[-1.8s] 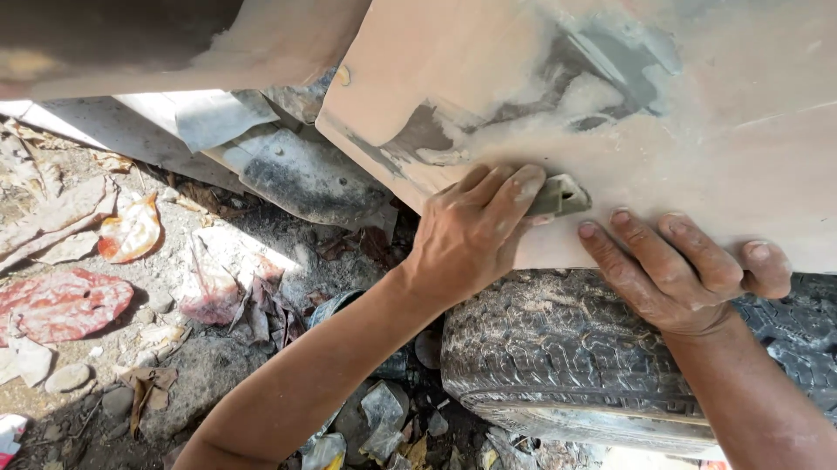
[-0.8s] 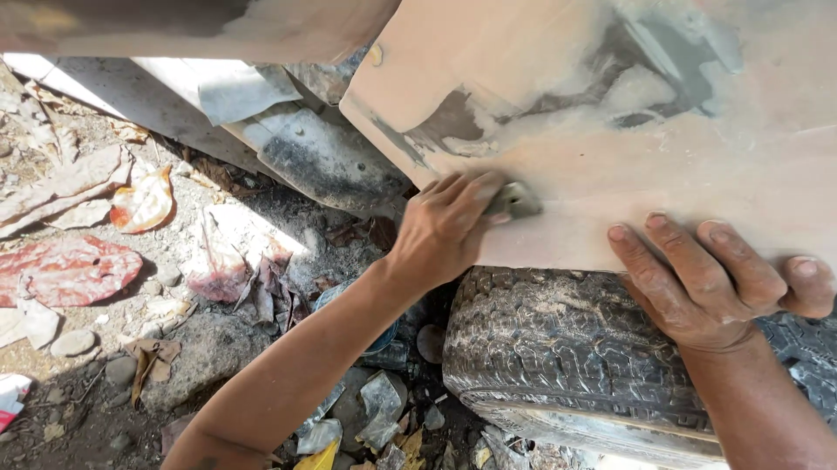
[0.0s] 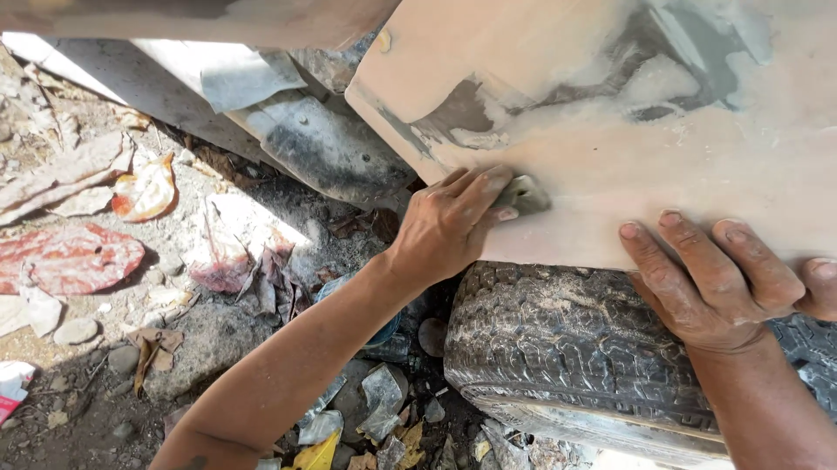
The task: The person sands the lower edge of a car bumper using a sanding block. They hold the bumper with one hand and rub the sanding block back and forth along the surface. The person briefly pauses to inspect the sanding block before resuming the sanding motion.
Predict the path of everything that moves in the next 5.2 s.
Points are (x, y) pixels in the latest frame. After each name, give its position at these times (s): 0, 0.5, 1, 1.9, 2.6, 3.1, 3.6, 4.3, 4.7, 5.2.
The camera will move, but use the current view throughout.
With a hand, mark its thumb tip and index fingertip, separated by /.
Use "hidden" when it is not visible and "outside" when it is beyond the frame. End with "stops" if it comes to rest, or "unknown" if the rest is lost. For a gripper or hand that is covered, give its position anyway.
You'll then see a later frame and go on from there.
folded grey-green sandpaper block: (523, 195) (501, 203) (553, 191) (371, 205) (344, 215) (330, 211) (336, 206) (341, 203) (377, 201) (451, 226)
left hand: (502, 204)/(507, 172) (483, 204)/(498, 184) (530, 205)/(533, 173) (367, 211)/(357, 194) (338, 215)/(333, 206) (329, 217)/(323, 204) (330, 207)/(328, 201) (333, 199)/(333, 199) (373, 200)/(366, 194) (445, 231)/(440, 224)
right hand: (624, 218)/(627, 217) (632, 218)/(622, 217) (625, 209)/(626, 209) (587, 231)/(566, 192) (600, 282)/(621, 191) (503, 277)/(505, 213) (518, 270)/(523, 208) (586, 256)/(570, 203) (573, 248)/(558, 215) (703, 278)/(767, 150)

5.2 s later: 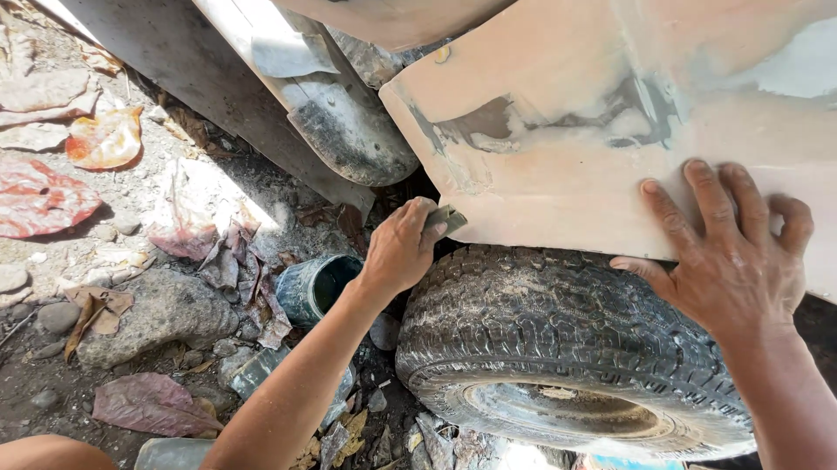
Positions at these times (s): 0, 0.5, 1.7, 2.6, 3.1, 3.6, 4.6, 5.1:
folded grey-green sandpaper block: (446, 219) (485, 205) (506, 215) (508, 216) (505, 223) (490, 205) (483, 202) (494, 220)
left hand: (441, 223)/(435, 218) (479, 218)/(473, 188) (507, 229)/(504, 201) (505, 224)/(507, 207) (502, 226)/(502, 218) (494, 218)/(496, 199) (482, 218)/(486, 194) (489, 227)/(489, 211)
right hand: (623, 258)/(656, 182) (578, 245)/(632, 167) (563, 229)/(583, 203) (561, 230)/(588, 220) (597, 240)/(624, 238) (561, 233)/(571, 216) (544, 221)/(555, 212) (556, 227)/(608, 238)

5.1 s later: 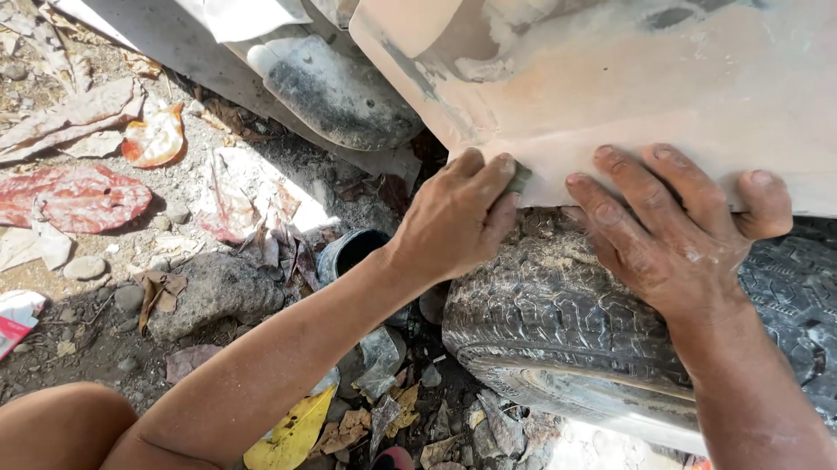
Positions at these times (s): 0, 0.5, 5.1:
folded grey-green sandpaper block: (515, 179) (501, 167) (541, 133)
left hand: (507, 189)/(508, 166) (495, 181)/(500, 154) (527, 160)/(525, 108)
right hand: (607, 178)/(676, 192) (611, 181)/(639, 173) (570, 217)/(572, 173)

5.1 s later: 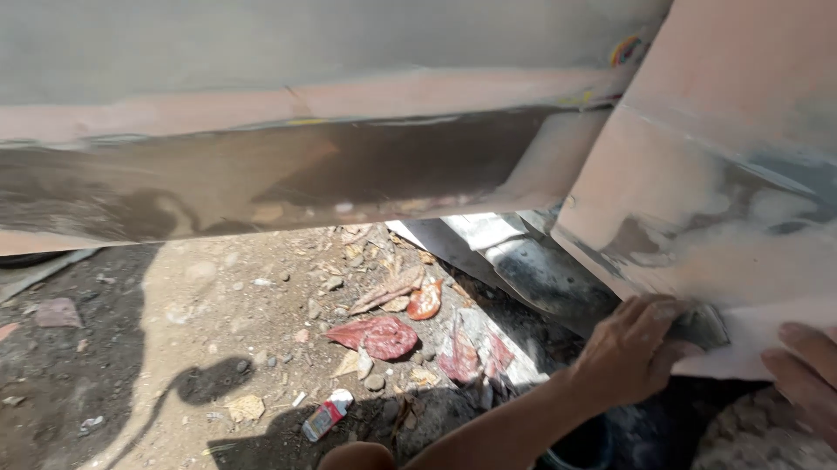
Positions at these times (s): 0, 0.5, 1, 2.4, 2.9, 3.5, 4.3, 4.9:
folded grey-green sandpaper block: (700, 326) (693, 334) (684, 343) (694, 328) (695, 353) (671, 343) (684, 349) (659, 351)
left hand: (688, 345)/(684, 307) (680, 354)/(679, 313) (675, 362)/(668, 322) (680, 347)/(678, 306) (683, 370)/(677, 330) (666, 362)/(645, 322) (684, 363)/(672, 331) (666, 363)/(657, 337)
right hand: (778, 416)/(765, 368) (818, 397)/(780, 367) (816, 374)/(792, 375) (785, 374)/(776, 377) (780, 371)/(777, 372) (791, 371)/(781, 372) (801, 375)/(783, 368) (789, 367)/(778, 366)

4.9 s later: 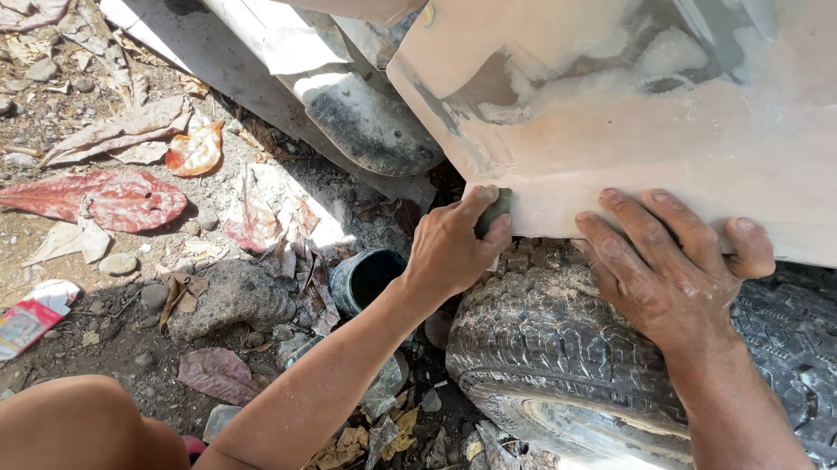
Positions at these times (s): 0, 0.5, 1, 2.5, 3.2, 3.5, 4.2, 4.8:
folded grey-green sandpaper block: (496, 209) (537, 213) (498, 202) (531, 207) (520, 205) (546, 200) (543, 201) (541, 213)
left hand: (502, 219)/(495, 194) (544, 229)/(537, 198) (500, 221)/(487, 182) (529, 229)/(518, 183) (521, 229)/(507, 180) (546, 228)/(536, 173) (538, 225)/(539, 181) (541, 235)/(534, 195)

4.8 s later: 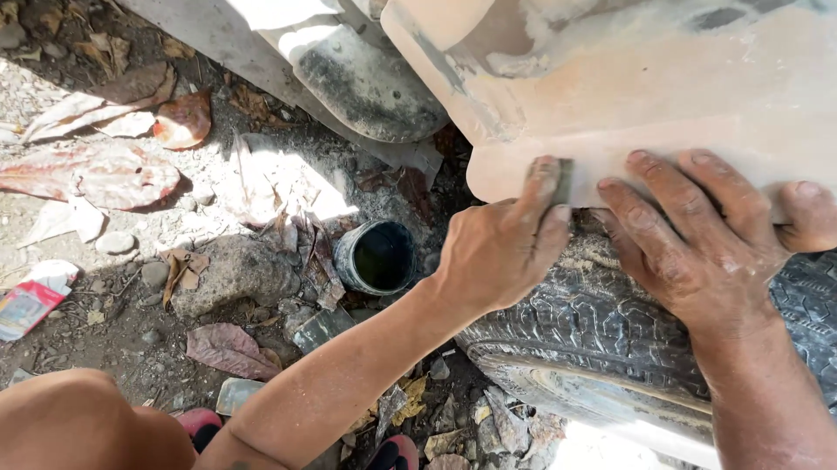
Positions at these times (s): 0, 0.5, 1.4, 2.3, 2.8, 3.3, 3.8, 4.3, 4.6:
folded grey-green sandpaper block: (560, 184) (526, 193) (561, 170) (541, 160) (532, 189) (508, 179) (455, 217) (374, 202) (342, 195)
left hand: (560, 210)/(551, 164) (525, 218)/(520, 176) (558, 197)/(554, 143) (540, 182)/(521, 133) (533, 211)/(521, 162) (515, 196)/(500, 157) (456, 230)/(446, 199) (374, 216)/(368, 180) (332, 208)/(335, 175)
right hand: (607, 185)/(621, 177) (618, 172)/(610, 177) (607, 172)/(619, 169) (600, 171)/(602, 173) (611, 186)/(603, 181) (634, 182)/(634, 193) (620, 222)/(624, 193) (494, 248)/(496, 187) (634, 225)/(663, 149)

